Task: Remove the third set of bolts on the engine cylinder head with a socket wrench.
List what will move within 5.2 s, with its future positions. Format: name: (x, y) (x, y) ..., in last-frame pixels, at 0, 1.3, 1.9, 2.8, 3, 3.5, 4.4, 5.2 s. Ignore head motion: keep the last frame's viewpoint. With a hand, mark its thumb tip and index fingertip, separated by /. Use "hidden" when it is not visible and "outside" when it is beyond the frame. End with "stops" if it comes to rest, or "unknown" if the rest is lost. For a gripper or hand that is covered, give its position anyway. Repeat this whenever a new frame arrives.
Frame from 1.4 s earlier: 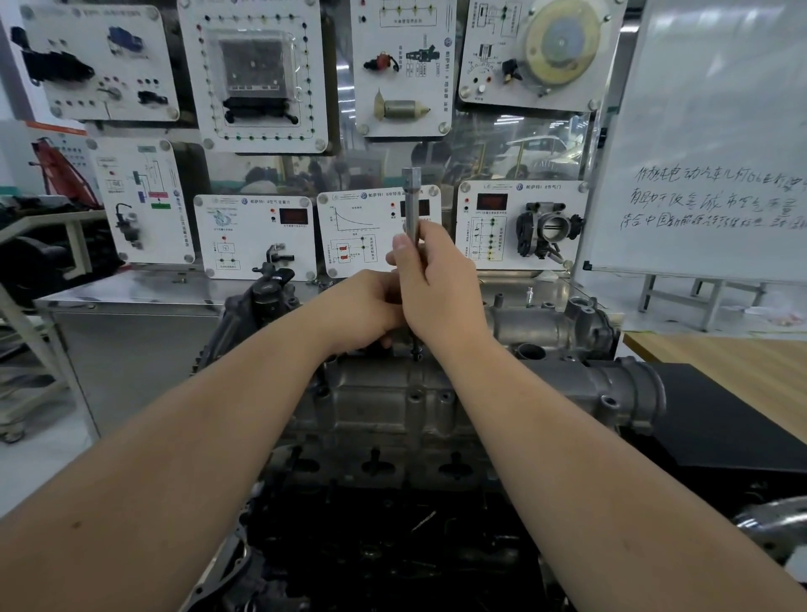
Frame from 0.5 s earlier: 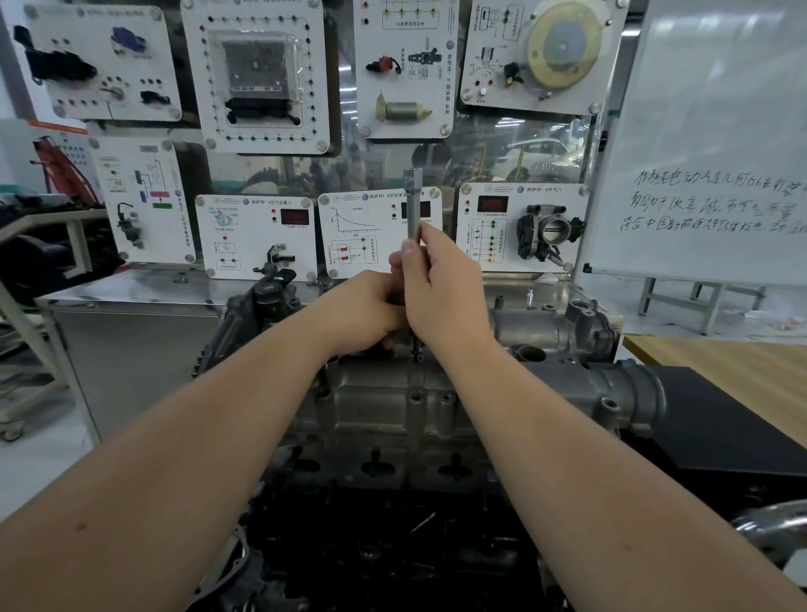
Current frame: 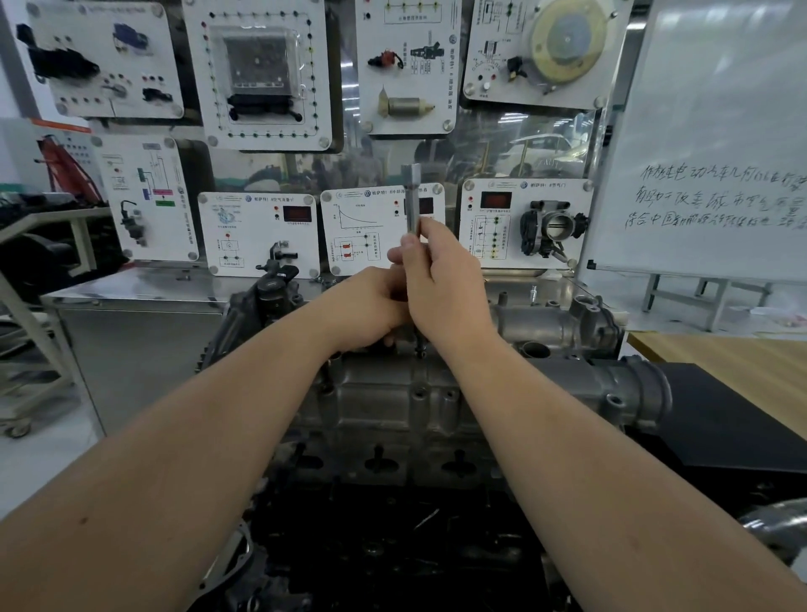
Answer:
right hand: (405, 235)/(403, 227) (420, 233)/(411, 229) (406, 234)/(408, 220) (408, 234)/(404, 226) (409, 235)/(405, 252) (415, 233)/(407, 242) (409, 236)/(407, 222) (405, 236)/(403, 254)

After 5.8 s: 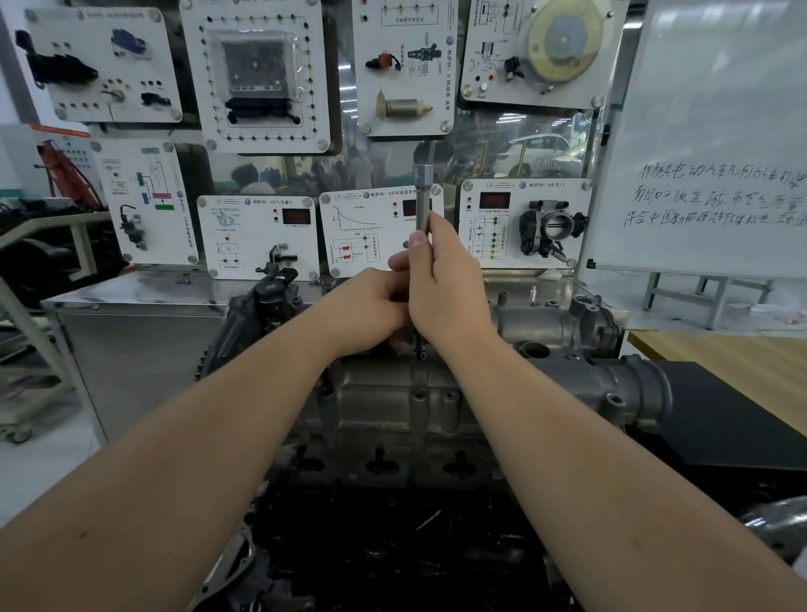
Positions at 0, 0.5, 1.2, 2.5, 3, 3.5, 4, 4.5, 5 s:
chrome socket wrench extension bar: (421, 247) (419, 248) (414, 248) (412, 248) (421, 244) (450, 239) (503, 192) outside hidden
short steel bolt: (420, 350) (419, 350) (420, 349) (419, 349) (420, 349) (421, 341) (422, 332) hidden hidden
left hand: (408, 311)/(438, 314) (408, 312)/(441, 312) (406, 312)/(426, 312) (406, 316)/(422, 315) (418, 329)/(428, 330) (424, 347)/(430, 357) (432, 315)/(413, 322) (748, 359)/(748, 359) outside
right hand: (416, 233)/(405, 230) (412, 232)/(411, 208) (405, 238)/(404, 259) (397, 238)/(400, 253) (412, 229)/(405, 244) (449, 217)/(430, 233) (500, 165)/(478, 192) (797, 248)/(783, 304) outside

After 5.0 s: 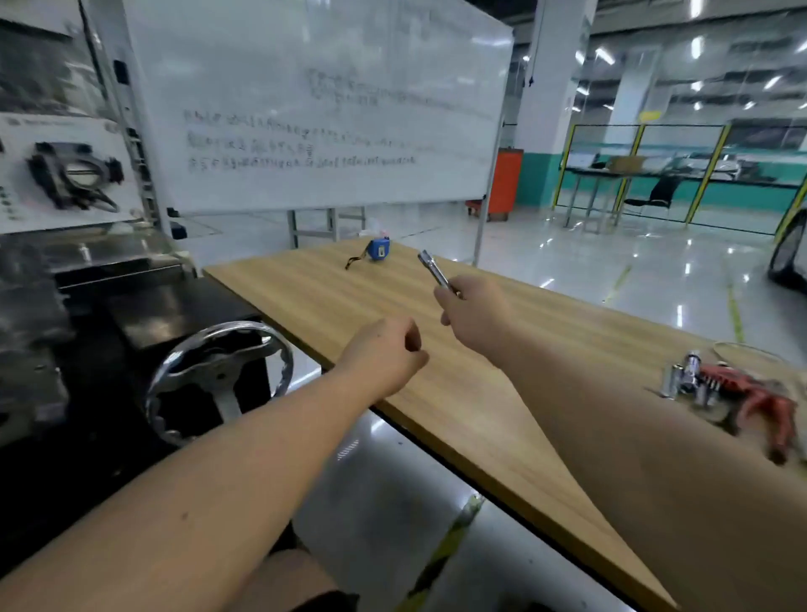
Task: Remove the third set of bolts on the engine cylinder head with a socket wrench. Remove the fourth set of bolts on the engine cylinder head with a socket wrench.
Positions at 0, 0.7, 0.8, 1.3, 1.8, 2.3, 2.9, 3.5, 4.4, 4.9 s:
chrome socket wrench extension bar: (459, 300) (541, 324) (538, 312) (398, 305) (241, 305) outside outside outside outside outside
left hand: (429, 350)/(420, 346) (504, 365)/(479, 356) (476, 362)/(456, 354) (364, 357)/(352, 337) (212, 346)/(201, 333) outside outside outside outside outside
right hand: (441, 286)/(443, 308) (523, 305)/(520, 324) (523, 292)/(517, 309) (378, 275)/(373, 298) (220, 272)/(214, 305) outside outside outside outside outside

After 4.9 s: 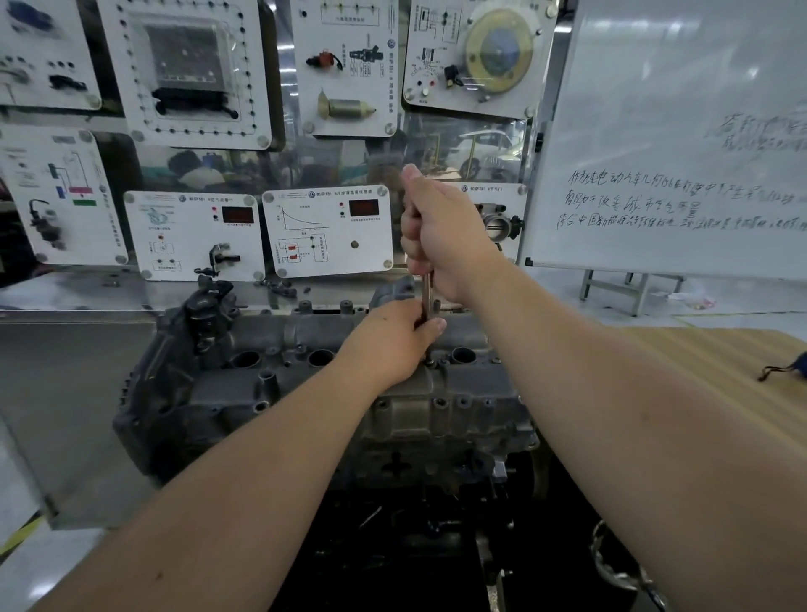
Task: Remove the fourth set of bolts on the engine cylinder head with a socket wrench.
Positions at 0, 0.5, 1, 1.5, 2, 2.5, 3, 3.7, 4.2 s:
left hand: (441, 315)/(427, 336) (440, 321)/(434, 336) (442, 319)/(435, 334) (439, 327)/(448, 328) (424, 331)/(438, 332) (425, 331)/(441, 323) (420, 327)/(436, 322) (422, 333)/(436, 333) (423, 329)/(442, 320)
right hand: (407, 169)/(415, 211) (431, 169)/(413, 220) (448, 183)/(414, 227) (435, 227)/(420, 246) (436, 236)/(423, 244) (430, 238)/(427, 226) (419, 241)/(420, 230) (422, 240)/(415, 264) (430, 239)/(418, 247)

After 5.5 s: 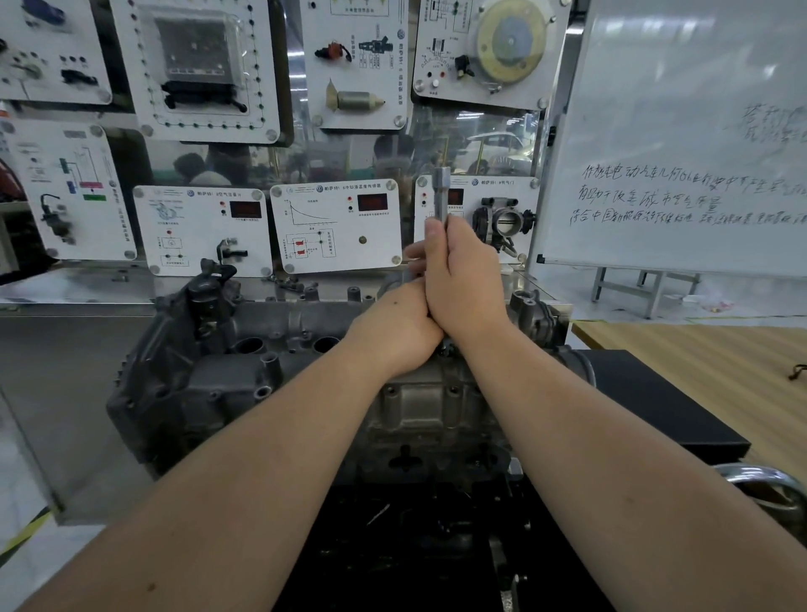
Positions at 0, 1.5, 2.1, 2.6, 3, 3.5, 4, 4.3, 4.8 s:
right hand: (430, 222)/(422, 245) (440, 219)/(431, 218) (421, 226)/(421, 239) (429, 221)/(425, 240) (423, 225)/(420, 240) (424, 222)/(421, 246) (437, 219)/(429, 244) (425, 220)/(422, 227) (430, 218)/(424, 241)

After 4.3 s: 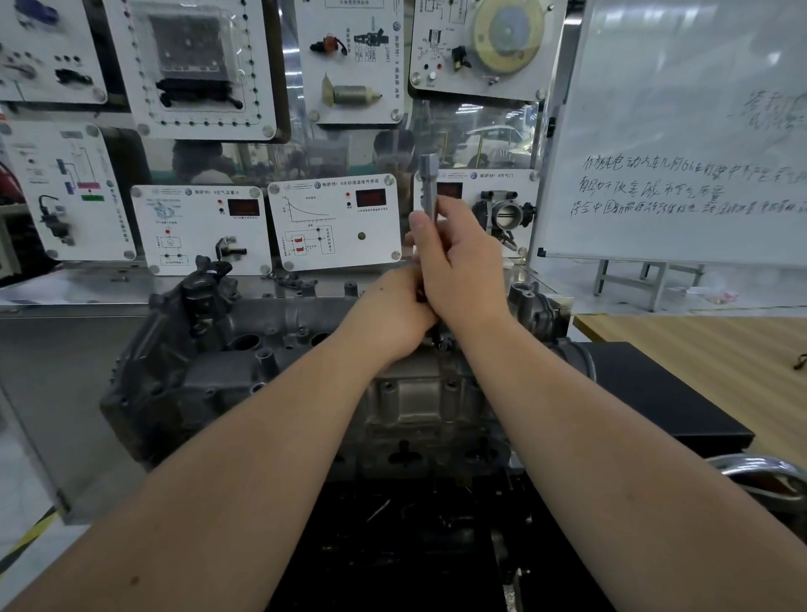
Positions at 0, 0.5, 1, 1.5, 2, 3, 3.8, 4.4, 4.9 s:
right hand: (421, 212)/(418, 219) (425, 210)/(420, 234) (425, 213)/(425, 246) (415, 217)/(419, 248) (426, 216)/(427, 208) (438, 210)/(423, 220) (427, 214)/(419, 241) (436, 210)/(429, 203) (433, 211)/(425, 207)

